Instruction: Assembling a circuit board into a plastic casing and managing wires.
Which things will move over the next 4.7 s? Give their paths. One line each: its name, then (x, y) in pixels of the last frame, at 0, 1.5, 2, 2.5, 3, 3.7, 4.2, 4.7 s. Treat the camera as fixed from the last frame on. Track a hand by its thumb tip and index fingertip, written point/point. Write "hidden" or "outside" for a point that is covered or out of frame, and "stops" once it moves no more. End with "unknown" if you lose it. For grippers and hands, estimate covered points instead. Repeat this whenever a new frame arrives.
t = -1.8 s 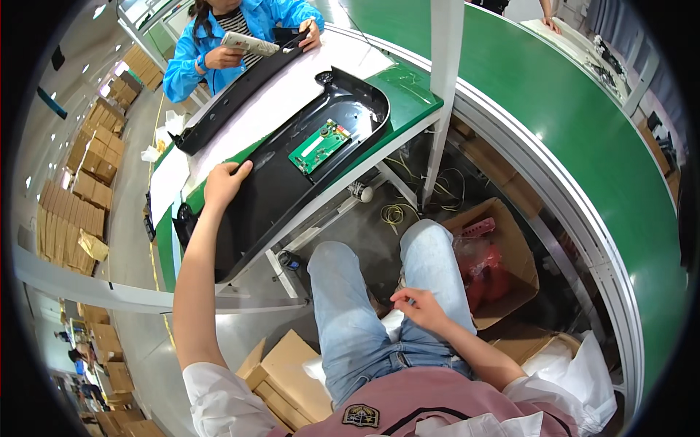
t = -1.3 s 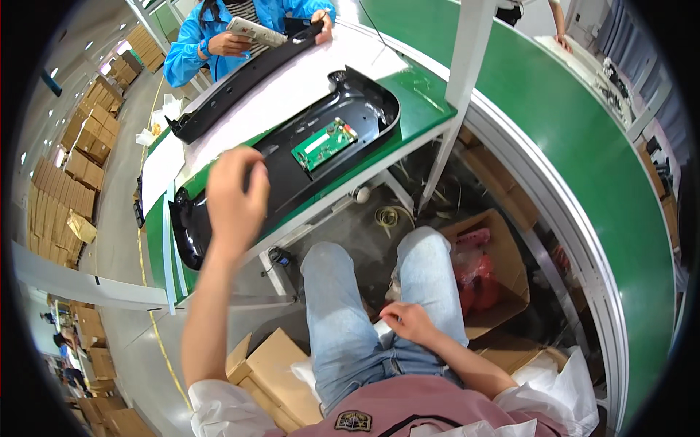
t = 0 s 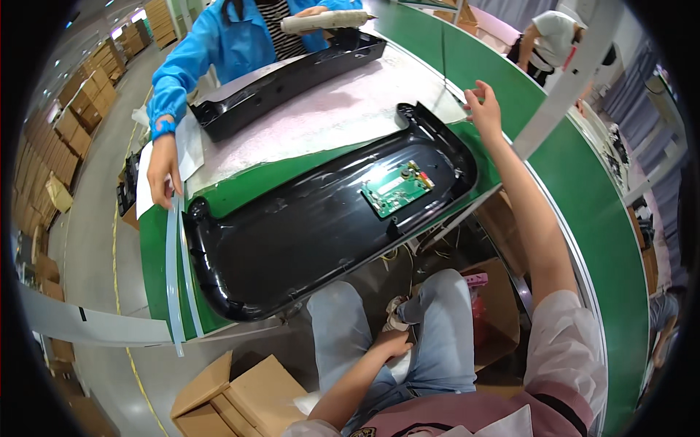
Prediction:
long black tape strip with yellow backing: (444, 60) (472, 128) (467, 145) (458, 166) (448, 147) hidden hidden hidden
left hand: (413, 344)/(406, 338) (540, 251)/(545, 238) (518, 265)/(526, 254) (536, 259)/(541, 253) (526, 235)/(530, 236) (468, 252)/(492, 230) (458, 272)/(453, 245) (477, 291)/(486, 284)
right hand: (470, 89)/(472, 84) (589, 210)/(590, 190) (572, 239)/(573, 223) (547, 270)/(563, 260) (532, 275)/(546, 261) (528, 245)/(530, 219) (505, 280)/(514, 275) (501, 292)/(516, 292)

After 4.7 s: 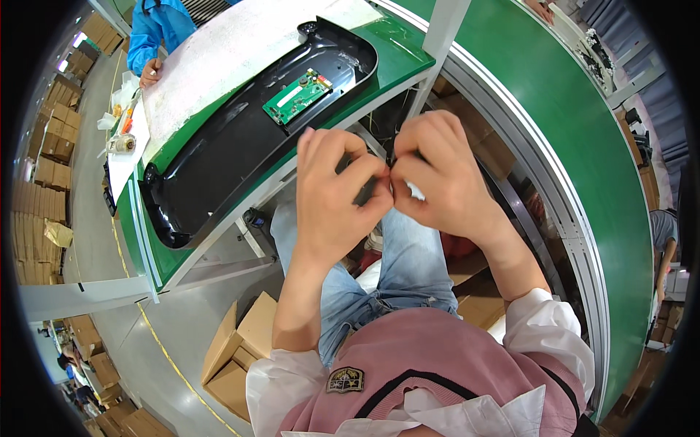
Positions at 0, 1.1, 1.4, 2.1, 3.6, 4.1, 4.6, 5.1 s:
left hand: (374, 180)/(375, 169) (369, 194)/(339, 134) (382, 188)/(351, 130) (376, 240)/(353, 218) (381, 237)/(356, 215) stops
right hand: (402, 177)/(410, 172) (409, 185)/(399, 171) (405, 187)/(411, 182) (356, 205)/(358, 184) (365, 219)/(369, 213) (370, 224)/(371, 221) stops

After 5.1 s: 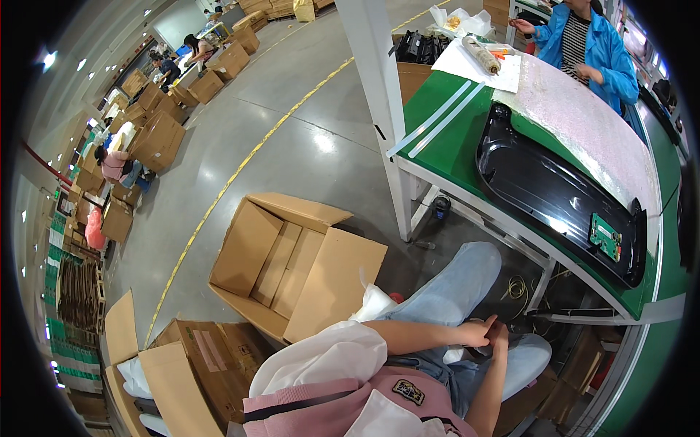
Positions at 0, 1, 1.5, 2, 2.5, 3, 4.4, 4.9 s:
short black tape piece: hidden hidden hidden hidden (607, 232) (611, 204) (622, 166) (620, 166)
left hand: (486, 341)/(495, 312) (478, 339)/(487, 311) (478, 340)/(486, 310) (523, 321)/(544, 277) (571, 215)/(585, 161) (592, 186)/(602, 140) unknown
right hand: (485, 327)/(488, 324) (477, 320)/(480, 317) (482, 320)/(482, 318) (587, 320)/(582, 322) (612, 240)/(611, 237) (614, 211)/(612, 210) (621, 175)/(622, 171) (619, 175)/(621, 170)

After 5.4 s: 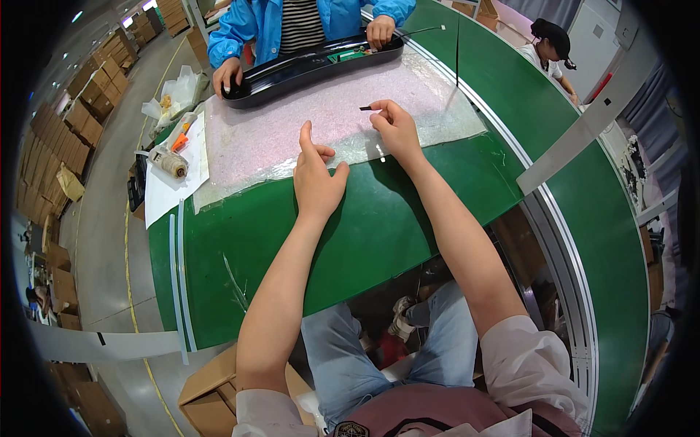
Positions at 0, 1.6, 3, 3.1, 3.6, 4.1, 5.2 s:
short black tape piece: hidden hidden (308, 131) (312, 130) (305, 113) (302, 116) hidden
right hand: (372, 117)/(371, 110) (366, 76)/(358, 73) (319, 112)/(315, 112) (318, 116)/(316, 116) (312, 123)/(305, 132) (312, 116)/(311, 127) (346, 43)/(345, 41)

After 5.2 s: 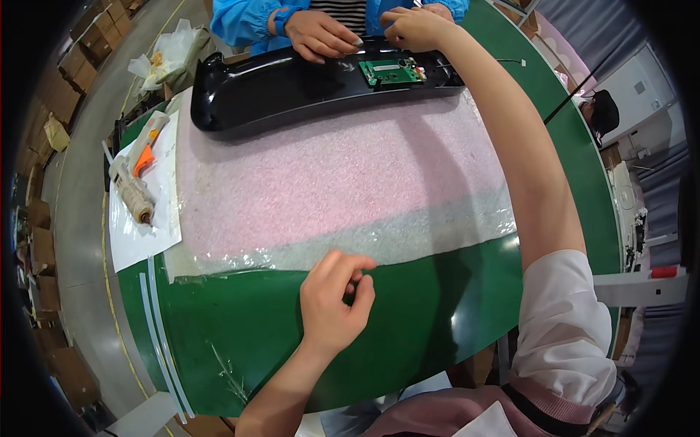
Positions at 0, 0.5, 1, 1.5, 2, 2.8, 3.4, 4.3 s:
left hand: (364, 279)/(368, 268) (384, 66)/(372, 41) (393, 75)/(391, 58) (386, 76)/(390, 59) (380, 76)/(390, 63) (383, 81)/(380, 65) (462, 252)/(462, 228) (475, 267)/(475, 241)
right hand: (394, 40)/(393, 36) (415, 45)/(415, 42) (405, 50)/(405, 47) (395, 52)/(392, 51) (399, 49)/(398, 39) (419, 113)/(417, 109) (447, 375)/(455, 368) (517, 271)/(526, 252)

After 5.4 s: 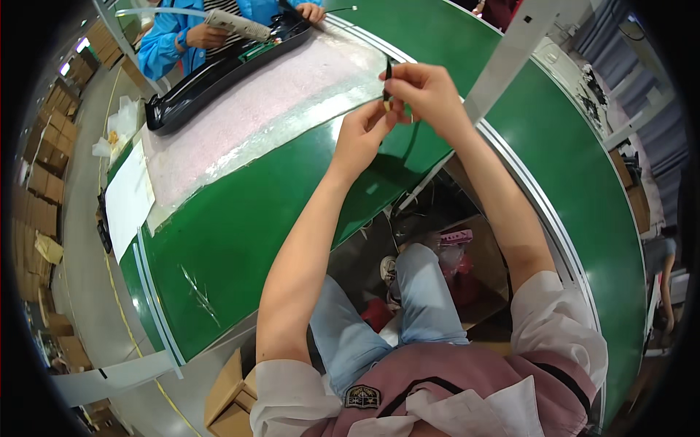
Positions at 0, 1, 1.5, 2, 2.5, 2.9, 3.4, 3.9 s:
long black tape strip with yellow backing: (388, 74) (394, 57) (400, 86) (396, 101) (366, 10) stops
short black tape piece: hidden hidden hidden (398, 153) (364, 96) (375, 101) (397, 121) (398, 139)
left hand: (393, 113)/(393, 106) (386, 126)/(393, 121) (394, 117)/(410, 128) (394, 129)/(404, 135) (339, 98)/(362, 97) (334, 97)/(370, 89) (356, 104)/(354, 99) (390, 143)/(391, 134)
right hand: (392, 82)/(387, 78) (458, 92)/(457, 89) (409, 143)/(413, 136) (402, 131)/(410, 119) (416, 111)/(424, 102) (389, 116)/(391, 97) (406, 130)/(416, 126) (403, 143)/(412, 140)

